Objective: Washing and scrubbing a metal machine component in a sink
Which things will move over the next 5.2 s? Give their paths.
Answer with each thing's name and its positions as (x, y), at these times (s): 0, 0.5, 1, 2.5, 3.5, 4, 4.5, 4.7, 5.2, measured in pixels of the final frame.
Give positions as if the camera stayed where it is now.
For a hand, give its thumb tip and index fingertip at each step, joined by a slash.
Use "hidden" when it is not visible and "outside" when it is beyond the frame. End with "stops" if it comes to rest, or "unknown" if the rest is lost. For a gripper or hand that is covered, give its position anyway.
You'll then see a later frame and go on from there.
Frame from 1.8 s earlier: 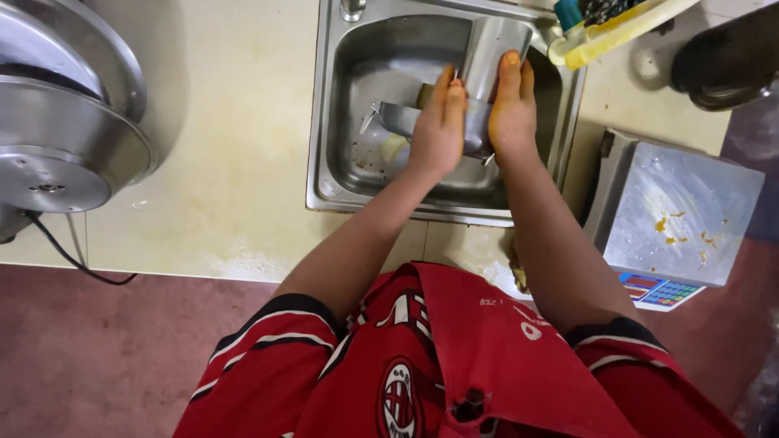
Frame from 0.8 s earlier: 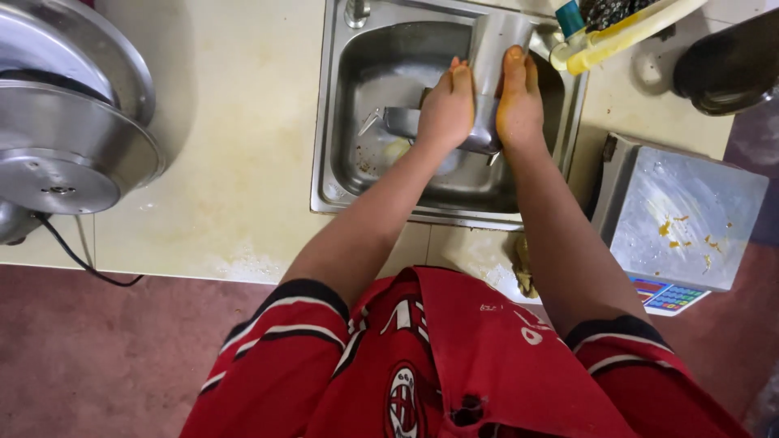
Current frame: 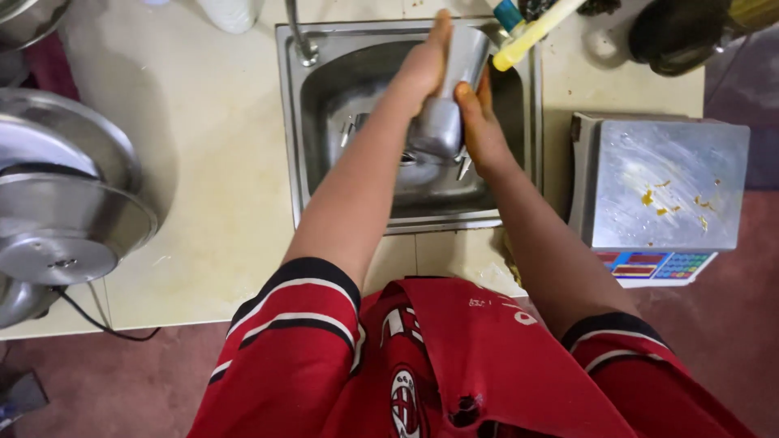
metal juicer lid with cylindrical spout: (443, 112) (438, 112) (442, 113) (437, 120) (436, 113) (436, 119) (424, 110) (444, 101) (459, 105)
orange mesh scrubber: (409, 80) (413, 84) (427, 102) (356, 123) (405, 115) (363, 118) (230, 113) (231, 125) (231, 125)
left hand: (446, 11)/(456, 46) (408, 93)/(422, 89) (432, 115)/(417, 86) (398, 144)/(392, 117) (410, 141)/(407, 126) (357, 128)/(361, 123) (272, 112)/(261, 101) (437, 104)/(409, 90) (487, 96)/(446, 80)
right hand: (464, 84)/(477, 66) (462, 44)/(457, 54) (463, 60)/(453, 60) (465, 59)/(452, 68) (470, 50)/(462, 72) (467, 55)/(455, 57) (439, 60)/(460, 46) (476, 46)/(462, 70) (505, 29)/(511, 28)

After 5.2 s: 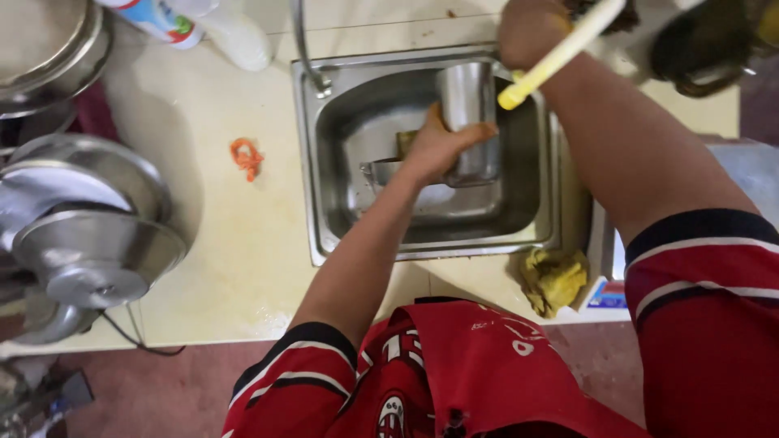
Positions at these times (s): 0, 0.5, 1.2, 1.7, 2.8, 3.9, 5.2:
metal juicer lid with cylindrical spout: (463, 134) (467, 135) (448, 136) (473, 154) (475, 163) (419, 112) (401, 159)
left hand: (489, 127)/(452, 108) (495, 128)/(460, 109) (492, 100)/(480, 82) (479, 71)/(492, 99) (467, 88)/(488, 116) (391, 75)/(410, 83) (292, 168)/(339, 139)
right hand: (515, 51)/(522, 49) (502, 56)/(515, 49) (507, 101)/(513, 91) (494, 103)/(497, 91) (495, 71)/(476, 94) (486, 96)/(480, 83) (414, 96)/(442, 50)

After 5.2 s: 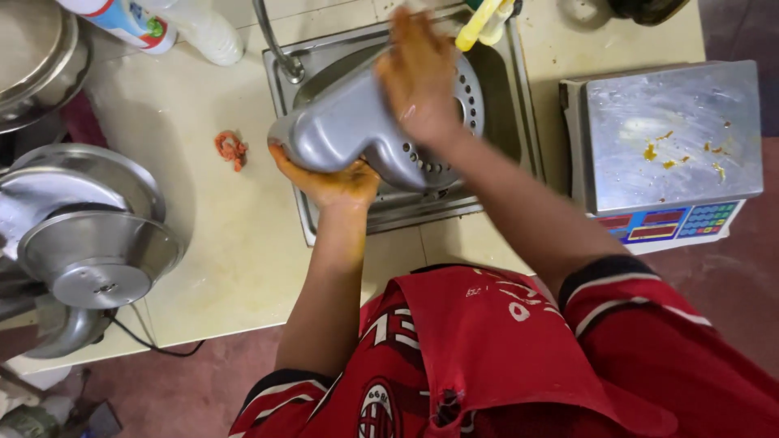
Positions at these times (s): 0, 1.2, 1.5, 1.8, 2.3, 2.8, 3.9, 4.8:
metal juicer lid with cylindrical spout: (377, 124) (424, 109) (427, 117) (427, 135) (428, 130) (445, 131) (490, 137) (494, 132)
left hand: (272, 140)/(315, 112) (379, 120)/(400, 132) (441, 147)/(415, 137) (461, 72)/(440, 49) (468, 66)/(474, 64) (401, 62)/(407, 96) (452, 58)/(462, 47) (448, 69)/(443, 71)
right hand: (381, 63)/(400, 13) (459, 83)/(470, 80) (491, 70)/(483, 90) (500, 90)/(488, 110) (494, 92)/(483, 106) (486, 126)/(499, 112) (535, 142)/(555, 118) (534, 141)/(554, 117)

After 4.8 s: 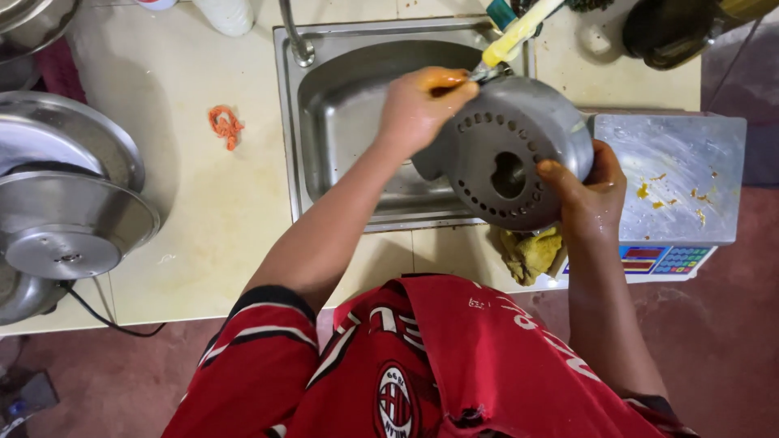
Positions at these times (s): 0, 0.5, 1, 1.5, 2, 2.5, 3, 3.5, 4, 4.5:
metal juicer lid with cylindrical spout: (505, 152) (481, 161) (501, 161) (517, 155) (462, 143) (447, 121) (418, 119) (410, 125) (397, 119) (399, 122)
left hand: (470, 82)/(463, 82) (469, 68)/(473, 76) (461, 83)/(465, 70) (459, 55)/(454, 55) (438, 73)/(435, 66) (470, 85)/(443, 43) (409, 84)/(369, 62) (384, 106)/(351, 88) (364, 100)/(339, 94) (368, 103)/(335, 85)
right hand: (544, 167)/(565, 147) (508, 184)/(533, 156) (533, 180)/(558, 157) (551, 173)/(575, 149) (492, 130)/(504, 119) (454, 30)/(453, 53) (475, 46)/(495, 19) (460, 75)/(463, 70) (459, 79)/(472, 80) (471, 97)/(471, 74)

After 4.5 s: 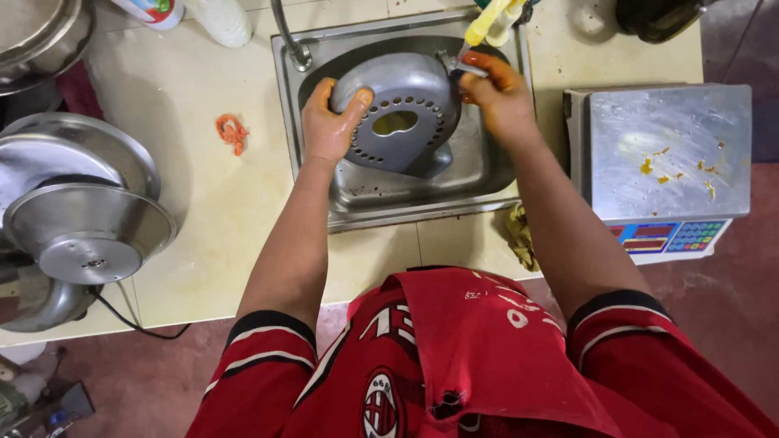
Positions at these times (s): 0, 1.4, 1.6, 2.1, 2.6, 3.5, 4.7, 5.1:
metal juicer lid with cylindrical spout: (397, 112) (396, 101) (403, 106) (405, 114) (407, 111) (436, 84) (443, 97) (454, 100)
left hand: (366, 94)/(333, 81) (363, 75)/(334, 73) (370, 83)/(338, 71) (381, 94)/(355, 89) (382, 83)/(358, 83) outside/(432, 12) (456, 36)/(458, 15) (379, 93)/(375, 108)
right hand: (465, 80)/(464, 58) (451, 78)/(459, 73) (446, 75)/(469, 70) (472, 37)/(475, 30) (477, 49)/(488, 41) (476, 42)/(476, 50) (513, 66)/(499, 78) (527, 69)/(508, 83)

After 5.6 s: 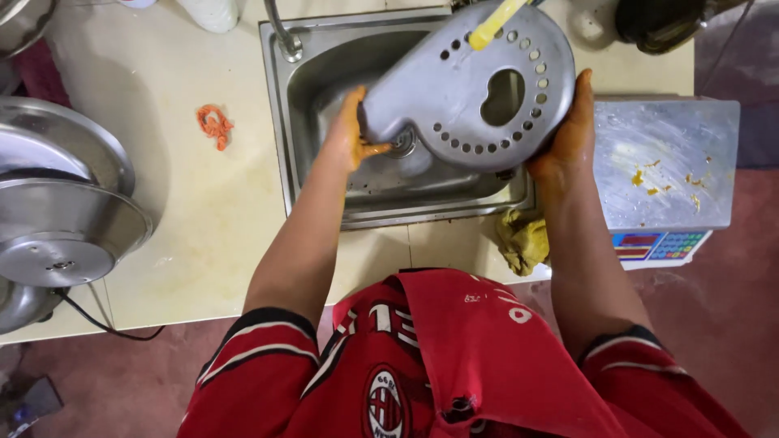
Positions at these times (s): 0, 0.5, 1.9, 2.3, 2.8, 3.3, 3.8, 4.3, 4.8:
metal juicer lid with cylindrical spout: (475, 88) (426, 67) (342, 126) (370, 127) (447, 121) (523, 105) (511, 119) (535, 150) (563, 156)
left hand: (362, 89)/(368, 102) (302, 110)/(291, 94) (264, 191)/(262, 183) (232, 162)/(256, 140) (323, 113)/(351, 100) (454, 75)/(477, 83) (466, 64)/(450, 93) (466, 48)/(459, 39) (475, 54)/(449, 61)
right hand: (589, 75)/(533, 64) (530, 32)/(490, 27) (441, 46)/(422, 66) (467, 93)/(441, 63) (536, 127)/(517, 108) (590, 170)/(590, 112) (572, 167)/(559, 116) (622, 168)/(595, 137) (606, 188)/(620, 133)

